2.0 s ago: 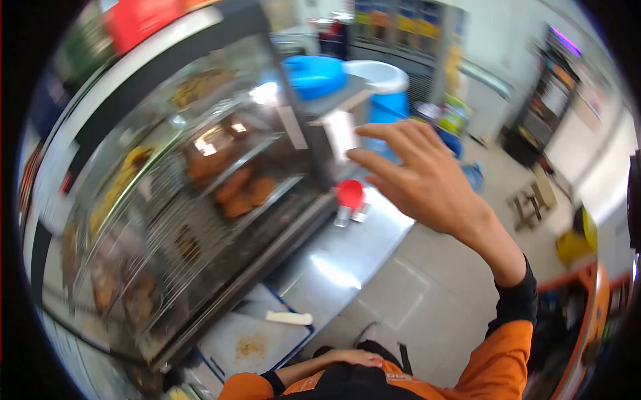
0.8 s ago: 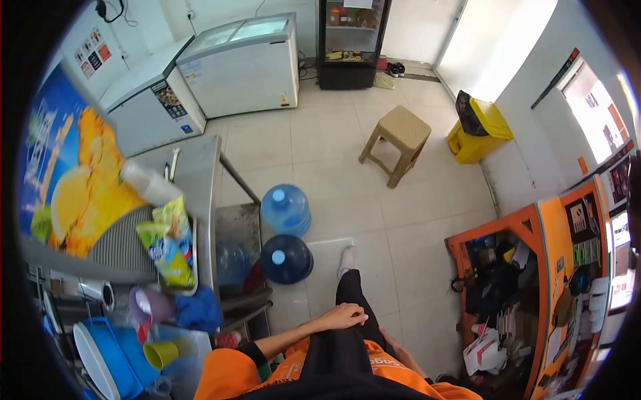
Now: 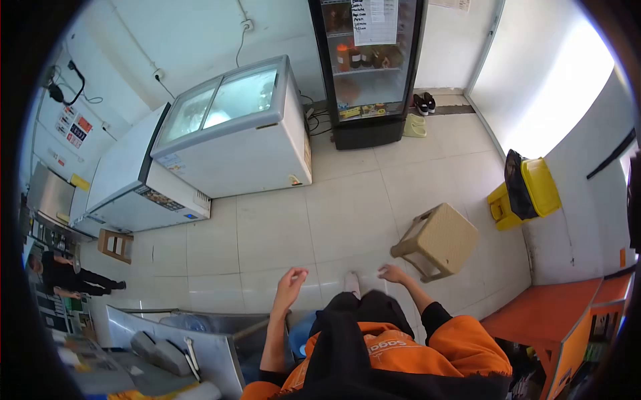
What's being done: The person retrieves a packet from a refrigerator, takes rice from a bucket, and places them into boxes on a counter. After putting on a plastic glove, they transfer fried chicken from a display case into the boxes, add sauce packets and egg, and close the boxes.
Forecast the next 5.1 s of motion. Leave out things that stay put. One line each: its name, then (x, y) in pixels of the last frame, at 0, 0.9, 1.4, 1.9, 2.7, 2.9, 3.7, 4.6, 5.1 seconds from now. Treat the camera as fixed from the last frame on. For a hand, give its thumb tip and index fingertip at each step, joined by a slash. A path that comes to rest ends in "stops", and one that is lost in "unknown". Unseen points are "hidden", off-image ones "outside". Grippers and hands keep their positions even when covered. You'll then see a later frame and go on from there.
glass refrigerator door: (368, 55) (379, 18) (391, 36) (457, 119) (431, 143) (431, 141) (432, 145) (428, 133) (427, 128)
clear plastic bag of sauce packets: (347, 92) (347, 92) (347, 92) (347, 92) (350, 92) (351, 88) (349, 102) stops
left hand: (304, 273)/(306, 271) (325, 25)/(316, 25) (330, 43)/(328, 42) (331, 107)/(330, 108) (350, 98)/(350, 94) (349, 98)/(351, 95) (347, 103)/(341, 97) (339, 100)/(332, 100) (350, 104)/(337, 102)
right hand: (377, 276)/(379, 269) (378, 114)/(377, 113) (356, 123)/(364, 113) (389, 141)/(398, 145) (415, 154)/(419, 163) (415, 153)/(419, 164) (416, 163)/(423, 173) (415, 149)/(419, 160) (415, 146)/(419, 156)

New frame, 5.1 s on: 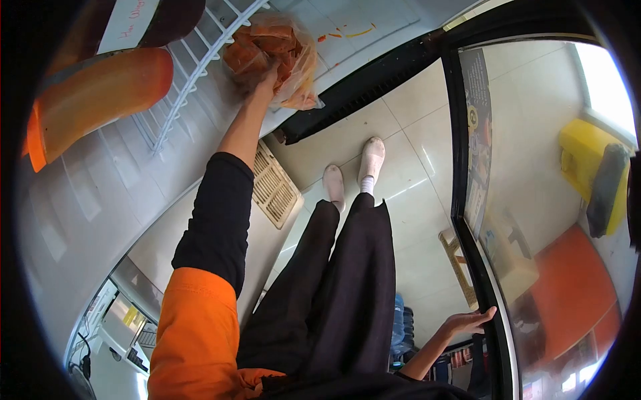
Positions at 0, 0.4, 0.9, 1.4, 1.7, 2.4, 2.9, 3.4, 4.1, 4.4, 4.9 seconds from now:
glass refrigerator door: (541, 205) (543, 208) (552, 215) (561, 228) (561, 228) (561, 228) hidden hidden hidden hidden hidden
bunch of orange sauce packets: hidden hidden (257, 80) (300, 110) (379, 218) outside outside outside outside outside outside
left hand: (278, 62)/(241, 75) (263, 70)/(258, 73) (259, 70)/(254, 72) (300, 124)/(296, 103) (384, 251)/(383, 172) outside outside outside outside outside outside
right hand: (493, 311)/(494, 306) (494, 311)/(495, 307) (493, 306)/(496, 305) (439, 258)/(440, 243) (415, 251)/(428, 228) unknown

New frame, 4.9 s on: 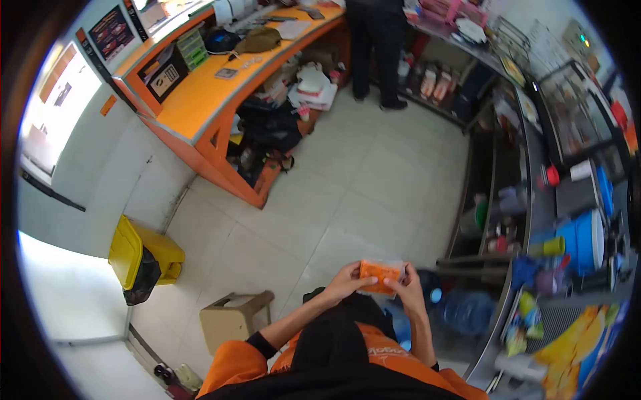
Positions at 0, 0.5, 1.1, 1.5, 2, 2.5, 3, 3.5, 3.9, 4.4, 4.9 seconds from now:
bunch of orange sauce packets: (381, 277) (327, 141) (342, 70) (421, 44) (444, 27) (457, 25) (454, 23) (436, 10) (428, 11) stops
single orange sauce packet: hidden hidden hidden hidden hidden hidden (454, 3) hidden hidden hidden (440, 10)
left hand: (376, 280)/(376, 267) (323, 140)/(321, 140) (309, 153)/(304, 165) (366, 110)/(361, 120) (406, 69)/(405, 69) (454, 23)/(454, 22) (450, 18)/(450, 21) (432, 23)/(430, 22) (431, 24)/(430, 22) (431, 24)/(430, 23) (439, 17)/(438, 16)
right hand: (384, 281)/(393, 270) (328, 137)/(331, 132) (345, 68)/(348, 67) (423, 42)/(426, 42) (446, 28)/(449, 26) (460, 24)/(462, 24) (459, 21)/(457, 22) (439, 9)/(439, 11) (434, 10)/(436, 12) (432, 10)/(433, 10) (443, 13)/(442, 14)

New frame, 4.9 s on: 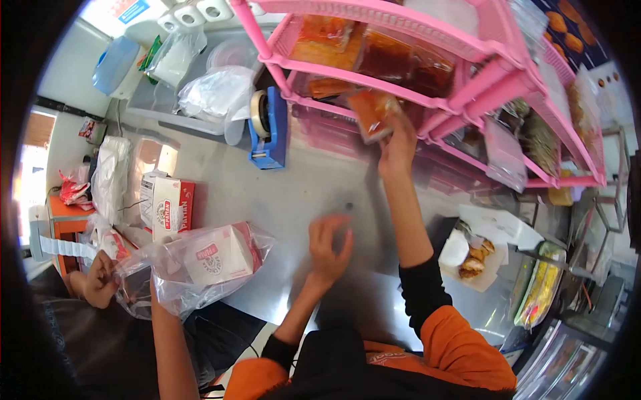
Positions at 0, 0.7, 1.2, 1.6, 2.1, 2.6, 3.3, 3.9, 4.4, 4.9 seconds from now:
single orange sauce packet: (373, 113) (482, 357) outside outside (417, 398) (417, 398) (417, 398) (417, 398) (417, 398) hidden
blue meal box with rice and chicken: (471, 253) (471, 253) (471, 253) (471, 253) (471, 253) (471, 253) (471, 253) (480, 270) (441, 293) (441, 293)
left hand: (349, 232)/(345, 219) (466, 361)/(468, 355) outside outside (390, 375)/(393, 364) (373, 381)/(368, 362) (420, 366)/(421, 355) (427, 355)/(429, 345) (406, 347)/(406, 339) (483, 385)/(487, 380)
right hand: (391, 114)/(392, 108) (489, 352)/(486, 342) outside outside (363, 373)/(356, 367) (373, 393)/(370, 386) (446, 366)/(438, 365) (498, 267)/(501, 248) (433, 293)/(433, 267) outside

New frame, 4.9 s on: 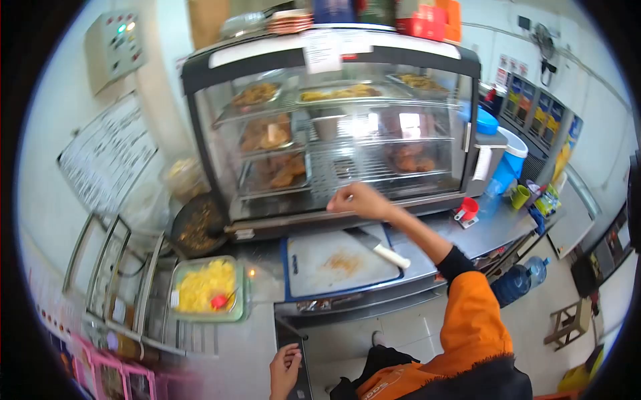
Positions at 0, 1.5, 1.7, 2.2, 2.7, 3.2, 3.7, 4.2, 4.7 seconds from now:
stack of red takeaway boxes: (423, 22) (445, 37) (448, 38) (476, 60) (509, 133) (496, 134) (457, 108) (445, 21) (434, 22)
red takeaway box with white lid: hidden hidden hidden hidden hidden hidden (518, 144) (501, 132) (499, 131)
left hand: (298, 354)/(295, 345) (449, 57)/(425, 27) (452, 55)/(430, 27) (492, 80)/(499, 72) (515, 150)/(524, 148) (506, 147)/(517, 141) (472, 139)/(474, 109) (460, 31)/outside (452, 27)/(427, 5)
right hand: (331, 208)/(336, 210) (439, 31)/(436, 33) (441, 33)/(437, 37) (516, 89)/(518, 84) (551, 175)/(553, 172) (548, 171)/(550, 168) (544, 168)/(545, 165) (535, 163)/(529, 158) (527, 168)/(522, 166)

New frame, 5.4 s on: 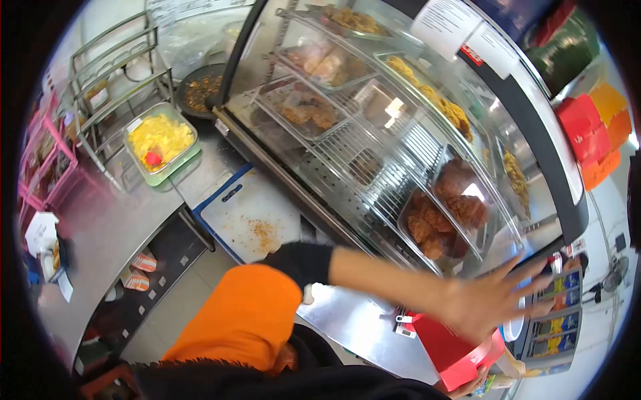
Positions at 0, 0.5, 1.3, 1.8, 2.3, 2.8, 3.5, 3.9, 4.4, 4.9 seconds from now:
red takeaway box with white lid: (459, 348) (211, 316) (63, 226) (79, 238) (87, 249) (156, 262) hidden hidden hidden hidden
red takeaway box with white lid: hidden (358, 274) (127, 213) (130, 202) (134, 191) stops
paper-wrapped rice ball: hidden hidden hidden hidden hidden hidden (515, 323) (497, 317) (496, 317) (507, 331)
left hand: (490, 350)/(547, 305) (297, 332)/(301, 291) (76, 273)/(48, 235) (96, 285)/(76, 257) (112, 291)/(85, 287) (284, 310)/(274, 302) (444, 353)/(454, 353) (460, 345)/(467, 343) (477, 343)/(482, 341) (518, 347)/(515, 319)
right hand: (481, 365)/(487, 355) (310, 317)/(308, 310) (93, 216)/(100, 214) (97, 235)/(101, 222) (213, 288)/(218, 273) (447, 368)/(458, 363) (527, 327)/(528, 323) (501, 322)/(500, 308) (502, 323)/(498, 309) (519, 339)/(525, 319)

